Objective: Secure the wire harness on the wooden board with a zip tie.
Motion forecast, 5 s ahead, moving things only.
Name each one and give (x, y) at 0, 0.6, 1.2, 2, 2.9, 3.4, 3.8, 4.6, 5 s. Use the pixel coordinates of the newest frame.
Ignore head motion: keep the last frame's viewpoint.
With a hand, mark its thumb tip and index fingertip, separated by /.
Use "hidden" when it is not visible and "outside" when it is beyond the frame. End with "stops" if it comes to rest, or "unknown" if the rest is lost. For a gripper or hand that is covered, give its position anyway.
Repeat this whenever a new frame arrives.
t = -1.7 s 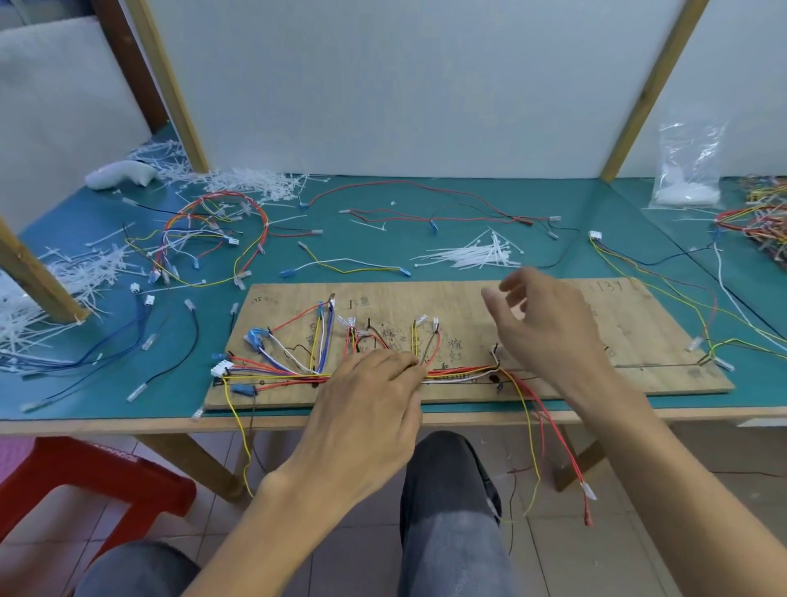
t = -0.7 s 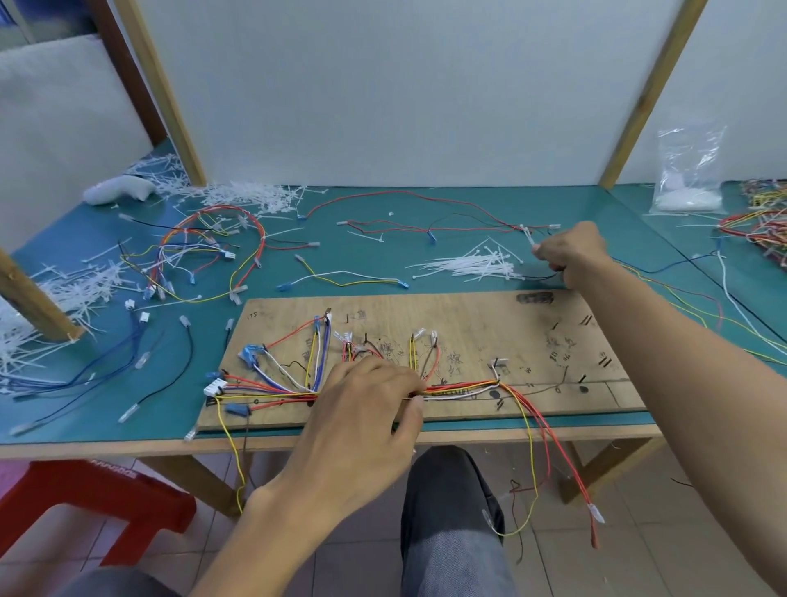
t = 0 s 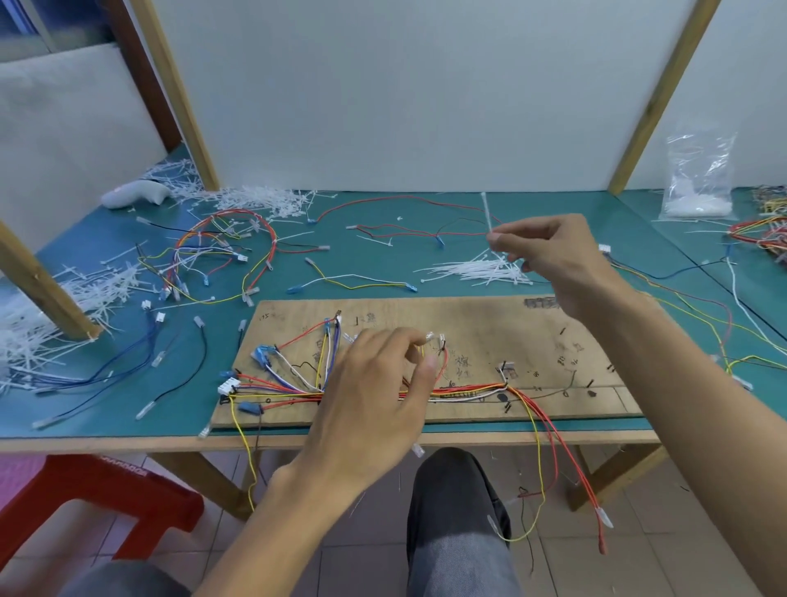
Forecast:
white zip tie: (487, 214) (357, 346) (306, 456) (270, 575) (392, 507) (388, 400) (322, 345) (315, 360) (318, 363)
yellow wire with connector: (245, 443) (245, 443) (245, 443) (231, 469) (327, 424) stops
left hand: (431, 351)/(430, 343) (371, 409)/(390, 416) (292, 489)/(308, 522) (236, 432)/(232, 455) (328, 452)/(327, 406) (347, 461)/(333, 407) (345, 456)/(336, 407) stops
right hand: (488, 239)/(491, 236) (352, 380)/(355, 380) (304, 398)/(306, 421) (242, 502)/(243, 521) (365, 428)/(368, 450) (384, 361)/(380, 369) (325, 318)/(328, 317) (315, 348)/(319, 335) (315, 358)/(320, 343)

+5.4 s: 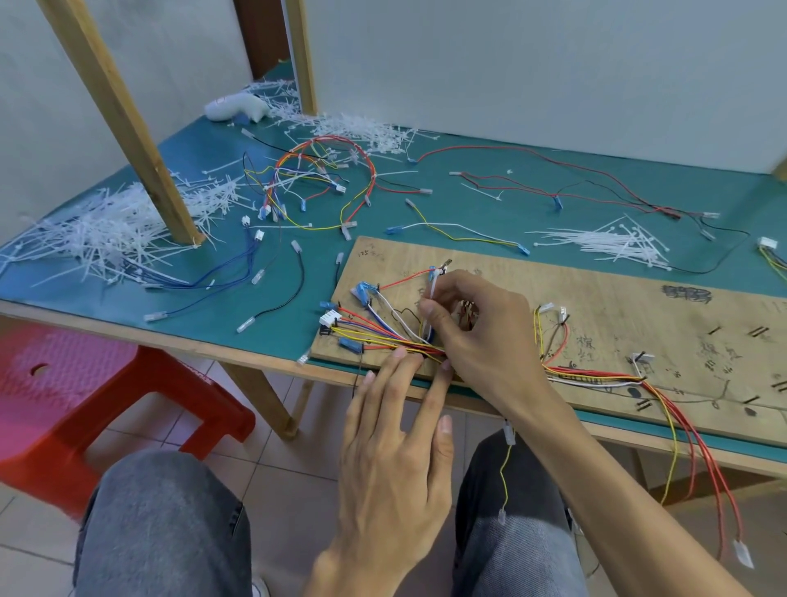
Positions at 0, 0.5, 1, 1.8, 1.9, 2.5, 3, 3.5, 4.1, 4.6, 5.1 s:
white zip tie: (429, 313) (425, 315) (425, 316) (425, 315) (424, 316) (422, 313) (415, 319) (417, 317) stops
left hand: (437, 414)/(438, 364) (436, 415)/(439, 367) (423, 394)/(436, 362) (415, 335)/(415, 346) (412, 324)/(415, 332) (425, 311)/(384, 308) (414, 306)/(378, 298) (411, 330)/(401, 309) (423, 326)/(422, 327) (427, 328)/(425, 323) (427, 326)/(426, 321)
right hand: (428, 304)/(427, 302) (415, 318)/(422, 314) (419, 317)/(418, 311) (421, 313)/(421, 302) (422, 315)/(420, 304) (415, 322)/(434, 306) (417, 328)/(418, 313) (419, 327)/(420, 312) (426, 318)/(427, 298) stops

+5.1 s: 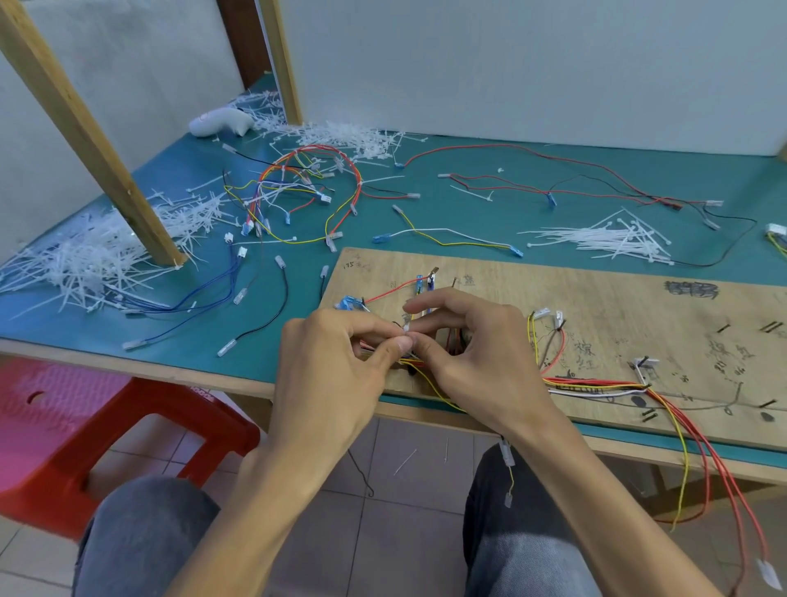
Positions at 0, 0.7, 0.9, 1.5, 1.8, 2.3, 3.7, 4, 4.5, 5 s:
white zip tie: hidden hidden hidden hidden hidden hidden (560, 238) (539, 235) (537, 176) (531, 259)
left hand: (412, 341)/(410, 337) (411, 323)/(405, 318) (407, 319)/(404, 323) (398, 303)/(402, 311) (393, 297)/(404, 309) (418, 325)/(411, 320) (432, 304)/(402, 337) (417, 286)/(395, 339) (411, 287)/(394, 336) (432, 316)/(423, 305)
right hand: (409, 336)/(407, 313) (401, 348)/(412, 329) (400, 347)/(413, 333) (401, 348)/(408, 354) (411, 357)/(414, 360) (406, 355)/(413, 360) (549, 250)/(542, 241) (540, 247)/(539, 239) (544, 179)/(538, 178) (539, 246)/(537, 246)

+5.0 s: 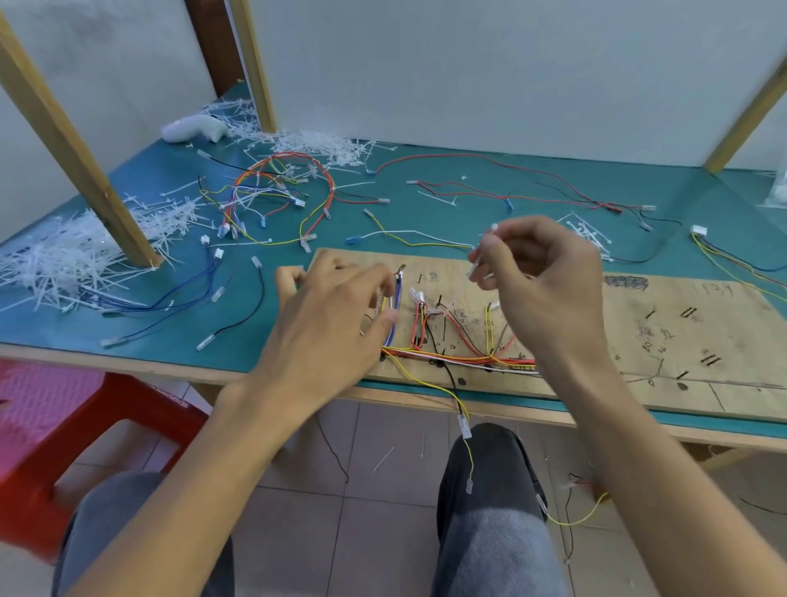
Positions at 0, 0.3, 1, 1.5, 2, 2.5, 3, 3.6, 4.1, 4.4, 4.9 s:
white zip tie: (482, 254) (482, 277) (459, 311) (433, 311) (426, 326) (427, 320) (429, 319) (430, 325) (434, 325) (436, 319) (433, 312)
left hand: (398, 306)/(389, 296) (417, 319)/(422, 314) (408, 329)/(408, 332) (404, 324)/(389, 329) (410, 338)/(423, 329) (423, 324)/(418, 313) (420, 332)/(427, 322) (431, 324)/(431, 316) (435, 324)/(432, 322) (431, 325)/(435, 322) (432, 330)/(435, 323)
right hand: (488, 242)/(486, 242) (478, 279)/(479, 276) (458, 305)/(463, 306) (441, 313)/(449, 315) (424, 328)/(429, 324) (434, 327)/(433, 317) (436, 327)/(435, 315) (450, 336)/(427, 320) (439, 323)/(436, 330) (443, 316)/(440, 327) (448, 305)/(446, 319)

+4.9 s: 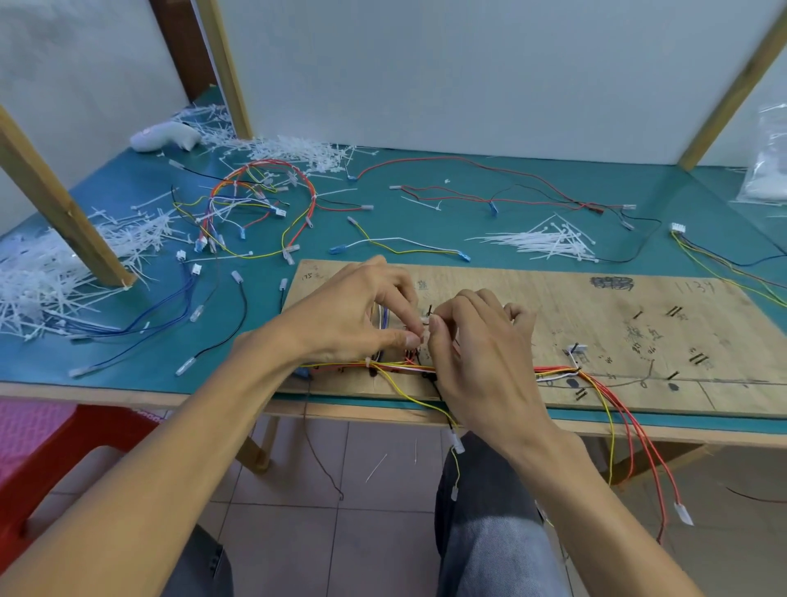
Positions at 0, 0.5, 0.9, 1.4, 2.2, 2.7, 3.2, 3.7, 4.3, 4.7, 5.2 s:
white zip tie: (424, 325) (416, 323) (411, 323) (415, 331) (440, 334) stops
white zip tie: hidden hidden hidden hidden (592, 253) (603, 249) (525, 268) (470, 306) (472, 309) (447, 328) (433, 363)
yellow wire with connector: (403, 395) (403, 395) (403, 395) (403, 395) (403, 395) (403, 395) (403, 395) (403, 395) (421, 406) (416, 427) (411, 442)
left hand: (424, 343)/(427, 336) (415, 348)/(423, 347) (397, 335)/(401, 330) (395, 333)/(412, 331) (410, 341)/(410, 340) (412, 347)/(433, 342) (499, 274)/(490, 259) (450, 321)/(461, 332) (415, 402)/(424, 391) (422, 415)/(399, 426) (383, 453)/(403, 429)
right hand: (440, 317)/(438, 332) (421, 298)/(425, 312) (421, 307)/(416, 329) (431, 315)/(429, 328) (605, 254)/(606, 262) (597, 245)/(605, 250) (527, 270)/(538, 269) (487, 275)/(481, 279) (474, 299)/(472, 310) (453, 311)/(452, 312) (431, 347)/(428, 344)

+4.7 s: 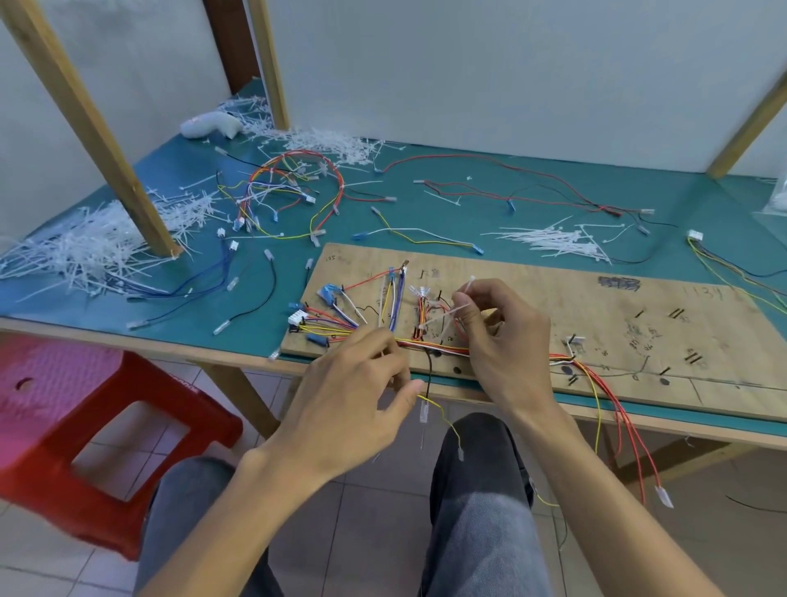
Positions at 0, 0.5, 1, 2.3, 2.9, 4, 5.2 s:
white zip tie: (453, 310) (438, 341) (436, 349) (443, 330) stops
yellow wire with connector: (418, 395) (412, 405) (449, 402) (422, 398) stops
left hand: (424, 382)/(403, 391) (386, 412)/(405, 392) (458, 414)/(456, 410) (432, 374)/(439, 366) (445, 341)/(406, 334) (445, 327)/(403, 329) (436, 326)/(439, 330)
right hand: (459, 295)/(459, 296) (437, 327)/(435, 323) (438, 333)/(436, 328) (436, 335)/(444, 309) (442, 333)/(468, 306) (443, 333)/(469, 304) (430, 346)/(455, 301)

